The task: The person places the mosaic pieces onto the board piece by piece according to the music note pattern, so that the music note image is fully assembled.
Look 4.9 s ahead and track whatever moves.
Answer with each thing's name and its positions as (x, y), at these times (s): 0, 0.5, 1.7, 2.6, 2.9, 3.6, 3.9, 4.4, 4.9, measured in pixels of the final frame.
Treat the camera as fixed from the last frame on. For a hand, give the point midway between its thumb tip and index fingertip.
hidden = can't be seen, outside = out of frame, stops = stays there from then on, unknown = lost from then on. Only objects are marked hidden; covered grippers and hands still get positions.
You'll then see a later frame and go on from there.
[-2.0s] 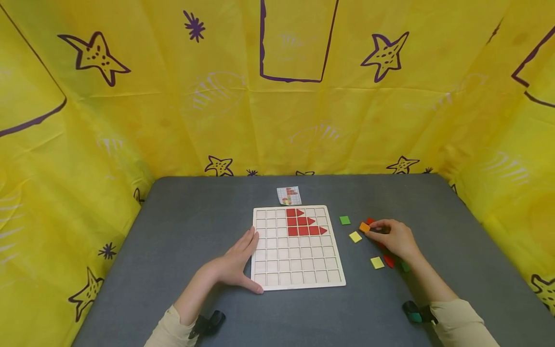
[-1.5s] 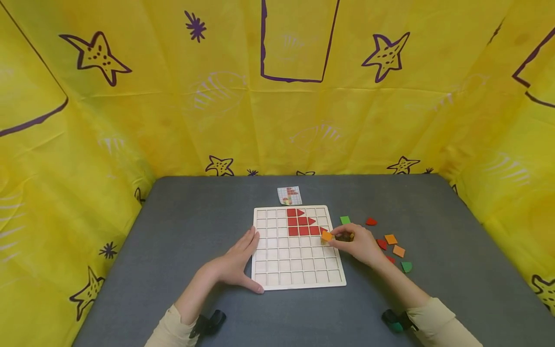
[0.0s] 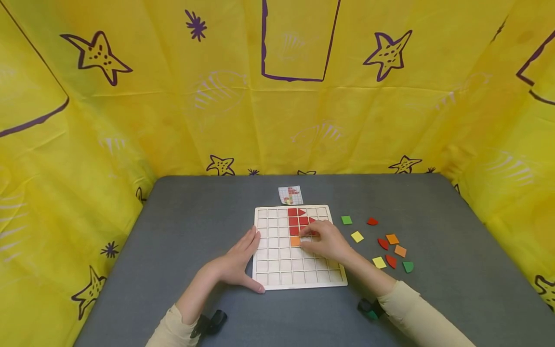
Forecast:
light green square tile: (347, 220) hidden (338, 220) (301, 251) (297, 251) stops
right hand: (298, 242) (336, 227) (340, 226) (302, 255) (299, 256) (302, 250) (328, 244) (384, 238) (390, 240)

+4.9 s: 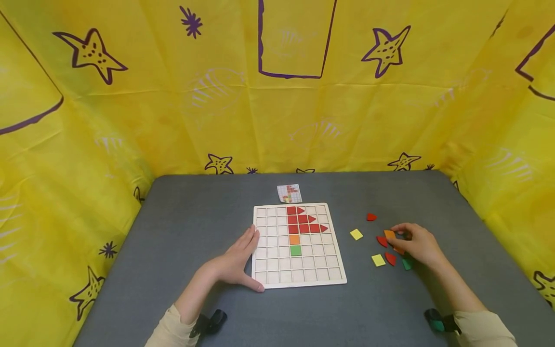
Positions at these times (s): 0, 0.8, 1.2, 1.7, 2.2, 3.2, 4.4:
orange square tile: (389, 235) (382, 231) (344, 238) (306, 257) (296, 262) stops
right hand: (389, 238) (384, 236) (345, 243) (306, 262) (296, 265) (363, 224) (366, 220)

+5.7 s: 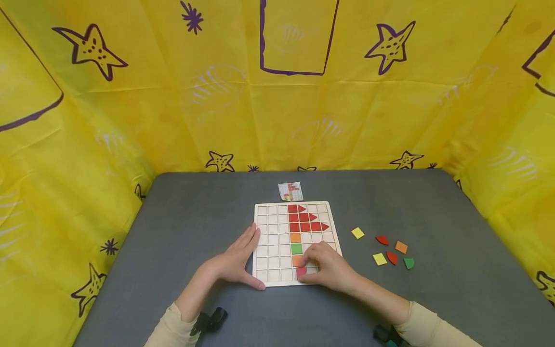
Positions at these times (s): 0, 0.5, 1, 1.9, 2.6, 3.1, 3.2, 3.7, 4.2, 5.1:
yellow square tile: (357, 232) (357, 232) (357, 232) (358, 233) (349, 234) (312, 247) (304, 250) (286, 261) stops
right hand: (298, 277) (297, 277) (308, 262) (360, 239) (352, 239) (314, 251) (306, 256) (288, 265) (288, 265) (332, 253)

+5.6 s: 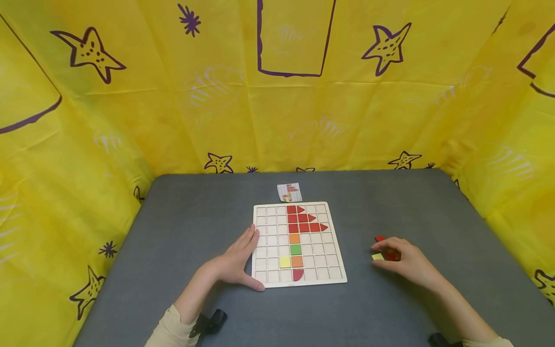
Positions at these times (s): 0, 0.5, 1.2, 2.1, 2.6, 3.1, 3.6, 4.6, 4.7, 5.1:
yellow square tile: (377, 257) (377, 259) (340, 253) (287, 275) stops
orange square tile: (400, 247) (400, 247) (400, 247) (400, 247) (400, 247) (400, 247) (400, 247) (401, 246) (401, 246) (387, 241)
right hand: (371, 258) (380, 262) (343, 258) (288, 279) (286, 279) (285, 277) (304, 263) (403, 251) (403, 251) (389, 246)

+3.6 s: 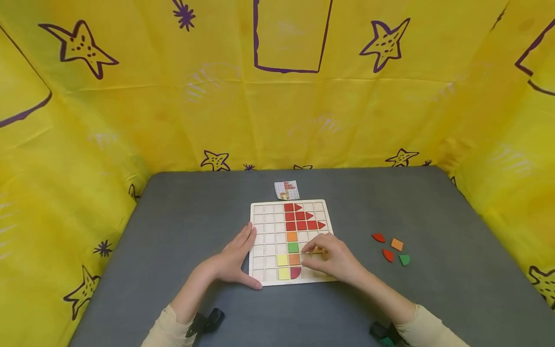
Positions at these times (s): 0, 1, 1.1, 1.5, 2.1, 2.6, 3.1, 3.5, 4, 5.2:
orange square tile: (397, 244) (398, 244) (398, 244) (384, 239) (314, 247) (280, 258) (269, 261) stops
green quarter-circle tile: (404, 259) (404, 259) (404, 259) (404, 259) (404, 259) (404, 259) (404, 259) (404, 259) (404, 259) (396, 251)
right hand: (301, 262) (400, 249) (400, 249) (386, 244) (314, 252) (279, 263) (269, 265) (274, 258) (322, 250) (396, 254)

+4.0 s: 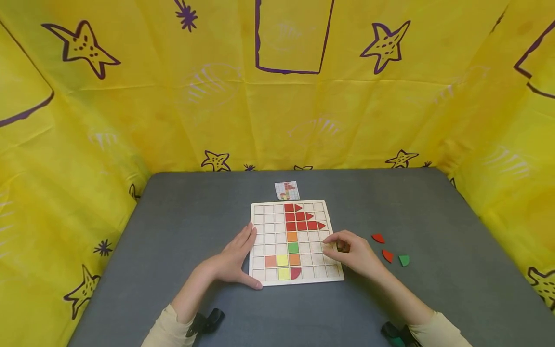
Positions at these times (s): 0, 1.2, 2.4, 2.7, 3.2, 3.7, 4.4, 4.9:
green quarter-circle tile: (404, 259) (395, 252) (388, 249) (369, 240) (318, 244) (277, 271) (270, 273) (272, 274)
right hand: (322, 250) (395, 255) (389, 252) (370, 245) (318, 250) (278, 276) (269, 276) (276, 270)

